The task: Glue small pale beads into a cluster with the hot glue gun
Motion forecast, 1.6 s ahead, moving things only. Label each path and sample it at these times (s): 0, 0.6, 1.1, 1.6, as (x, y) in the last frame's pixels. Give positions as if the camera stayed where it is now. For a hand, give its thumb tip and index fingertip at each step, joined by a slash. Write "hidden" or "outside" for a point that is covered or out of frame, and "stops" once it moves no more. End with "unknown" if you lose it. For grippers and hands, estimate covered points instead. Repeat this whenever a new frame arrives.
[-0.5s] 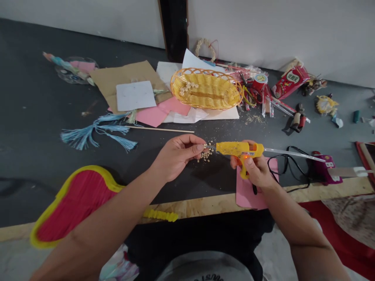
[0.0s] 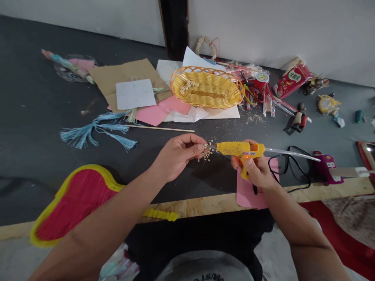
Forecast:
yellow hot glue gun: (242, 151) (243, 151) (242, 151) (248, 143)
small pale bead cluster: (206, 146) (206, 146) (205, 145) (200, 139)
left hand: (209, 146)/(204, 144) (208, 147)/(204, 145) (209, 146)/(204, 144) (204, 141)/(198, 138)
right hand: (247, 158)/(241, 148) (246, 159)/(241, 147) (246, 159)/(240, 149) (258, 142)/(246, 145)

